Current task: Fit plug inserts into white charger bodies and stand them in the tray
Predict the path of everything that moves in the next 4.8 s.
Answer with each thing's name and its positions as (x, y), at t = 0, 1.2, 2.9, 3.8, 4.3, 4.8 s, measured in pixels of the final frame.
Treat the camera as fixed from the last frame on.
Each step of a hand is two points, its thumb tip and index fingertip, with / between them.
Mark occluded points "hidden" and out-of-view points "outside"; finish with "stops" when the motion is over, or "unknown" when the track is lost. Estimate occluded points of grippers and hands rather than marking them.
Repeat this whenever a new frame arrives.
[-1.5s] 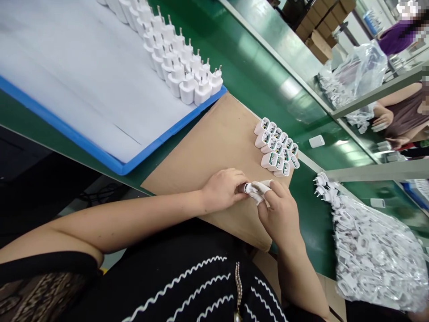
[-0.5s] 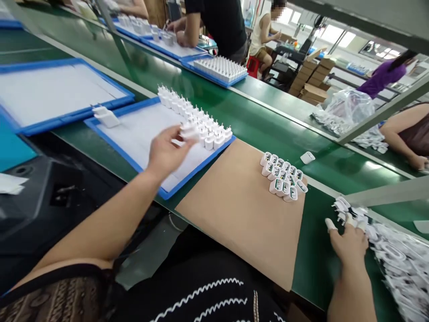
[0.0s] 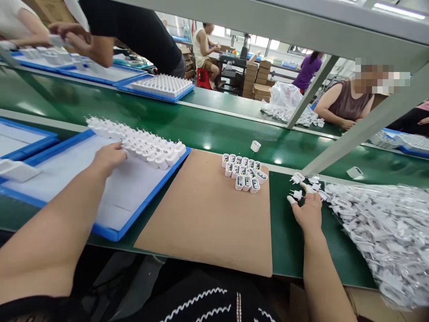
white charger body: (255, 146) (240, 208) (226, 217) (103, 150) hidden hidden
white two-pin plug insert: (297, 194) (288, 197) (228, 215) (105, 145) hidden hidden
white charger body: (355, 173) (355, 173) (355, 173) (355, 173) (355, 173) (285, 156)
white two-pin plug insert: hidden hidden hidden (299, 190) (293, 197) (287, 197)
left hand: (129, 151)/(125, 144) (228, 213)/(235, 203) (234, 226)/(232, 221) (142, 148)/(131, 146) (249, 148)/(249, 145) (285, 165)/(275, 161)
right hand: (292, 198)/(297, 193) (283, 196)/(281, 191) (237, 221)/(231, 210) (303, 196)/(304, 191) (290, 196)/(292, 190) (284, 196)/(285, 191)

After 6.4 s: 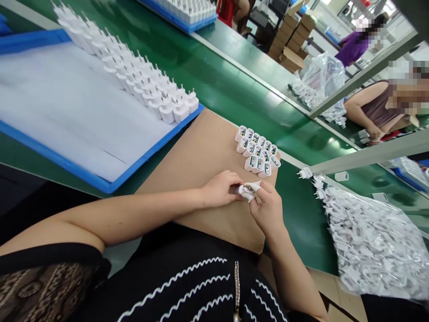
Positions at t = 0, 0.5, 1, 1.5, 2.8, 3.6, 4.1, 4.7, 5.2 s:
white charger body: (238, 190) (77, 44) hidden hidden hidden hidden hidden hidden hidden
white two-pin plug insert: (245, 190) (91, 42) hidden hidden hidden hidden hidden hidden hidden
white charger body: (242, 146) (242, 146) (242, 146) (244, 145) (221, 185) (184, 155) (63, 38) hidden hidden
white two-pin plug insert: hidden hidden (311, 192) (299, 196) (227, 184) (174, 148) (54, 25) hidden hidden
white charger body: hidden hidden (302, 143) (302, 143) (302, 143) (302, 143) (302, 143) (302, 143) (285, 133)
white two-pin plug insert: hidden hidden hidden hidden hidden hidden hidden (306, 181) (305, 194)
left hand: (246, 197)/(243, 191) (117, 76)/(106, 67) unknown
right hand: (252, 194)/(246, 192) (302, 183)/(312, 178) (313, 194)/(311, 188) (298, 195)/(296, 191) (240, 186)/(231, 187) (292, 159)/(295, 151) (297, 152)/(295, 148) (303, 184)/(302, 179) (312, 198)/(308, 191)

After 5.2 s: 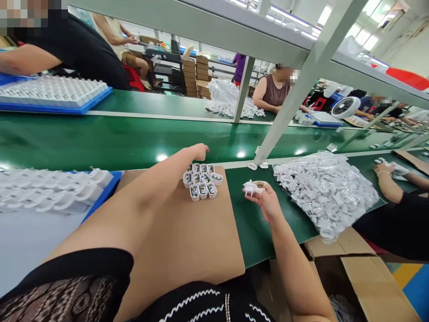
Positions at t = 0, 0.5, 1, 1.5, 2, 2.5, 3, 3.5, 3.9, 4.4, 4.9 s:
white charger body: (205, 150) (193, 214) (186, 223) (191, 219) (187, 221) (182, 223) (181, 223) (172, 229) outside outside hidden
white two-pin plug insert: (250, 187) (228, 199) (198, 215) (198, 211) (195, 213) (184, 219) (184, 220) (184, 222) outside outside hidden
white two-pin plug insert: hidden (249, 183) (249, 183) (249, 183) (249, 183) (249, 183) (249, 183) (249, 183) (251, 182) (246, 186) (240, 195)
left hand: (207, 160)/(210, 151) (206, 214)/(195, 213) (196, 228)/(196, 218) (207, 229)/(191, 214) (193, 228)/(195, 215) (195, 224)/(192, 224) (194, 224)/(192, 223) (184, 231)/(185, 225) outside outside unknown
right hand: (255, 187)/(253, 183) (230, 201)/(229, 192) (199, 222)/(201, 210) (196, 211)/(201, 202) (199, 213)/(194, 206) (195, 214)/(182, 214) (199, 216)/(186, 220) (210, 207)/(207, 191) (247, 187)/(249, 176) (244, 189)/(246, 182) (243, 196)/(244, 188)

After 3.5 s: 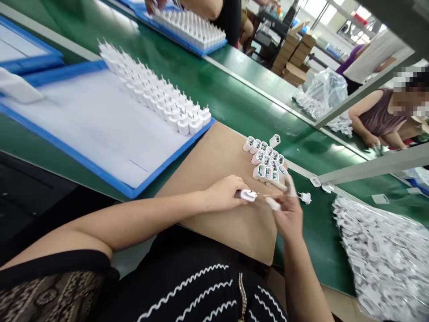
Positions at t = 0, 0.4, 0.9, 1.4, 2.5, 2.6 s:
white charger body: (245, 195) (119, 71) (115, 67) hidden hidden hidden
white two-pin plug insert: (250, 194) (116, 61) (114, 60) hidden hidden hidden
white charger body: (275, 140) (275, 140) (275, 140) hidden (239, 197) (239, 197)
white two-pin plug insert: (306, 198) (307, 197) (303, 198) (308, 206) (245, 197) (245, 196)
left hand: (248, 201)/(249, 197) (140, 85)/(132, 78) (167, 66)/(141, 77) unknown
right hand: (274, 197)/(277, 181) (301, 199)/(305, 190) (301, 200)/(302, 194) (314, 210)/(311, 201) (260, 203)/(247, 193) (260, 203)/(247, 192)

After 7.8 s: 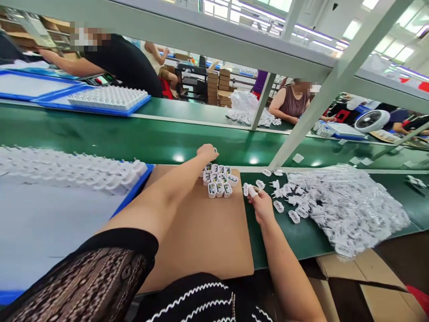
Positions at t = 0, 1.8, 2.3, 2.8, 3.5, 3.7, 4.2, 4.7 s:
white charger body: hidden (158, 196) outside hidden hidden hidden hidden hidden
white two-pin plug insert: (247, 190) (155, 193) outside hidden hidden hidden hidden hidden
white charger body: hidden (193, 170) (193, 170) (193, 170) (191, 183) (203, 217) (202, 220) (205, 223)
white two-pin plug insert: hidden hidden (267, 194) (257, 196) (241, 212) (226, 213) (208, 216) (208, 216)
right hand: (248, 188)/(248, 188) (254, 196)/(261, 180) (264, 194)/(268, 190) (253, 194)/(256, 188) (241, 210)/(242, 205) (227, 218)/(227, 208) (211, 219)/(207, 210) (207, 217)/(207, 209)

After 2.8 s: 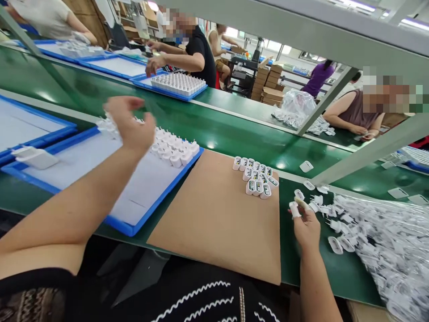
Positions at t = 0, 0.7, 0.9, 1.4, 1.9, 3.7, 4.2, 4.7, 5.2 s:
white charger body: (237, 164) (231, 174) (237, 210) (236, 212) (238, 216) (231, 217) (72, 127) (91, 124) hidden
white two-pin plug insert: (294, 207) (278, 220) (264, 215) (246, 212) (247, 212) (235, 215) (68, 120) (90, 118) hidden
white charger body: (306, 166) (306, 166) (306, 166) (306, 166) (306, 166) (306, 166) (306, 166) (306, 166) (224, 138)
white two-pin plug insert: hidden (310, 227) (310, 227) (310, 227) (310, 227) (310, 227) (302, 212) (295, 199) (292, 208)
left hand: (170, 116)/(171, 129) (230, 179)/(236, 168) (233, 214)/(243, 200) (239, 223)/(234, 213) (244, 231)/(237, 207) (237, 220)/(238, 219) (107, 140)/(94, 130) (108, 119)/(95, 117) (223, 148)/(225, 140)
right hand: (292, 205)/(294, 199) (280, 217)/(280, 213) (265, 221)/(265, 210) (249, 216)/(246, 206) (247, 213)/(247, 205) (242, 214)/(238, 219) (294, 203)/(304, 192) (298, 202)/(301, 203) (294, 212)/(295, 205)

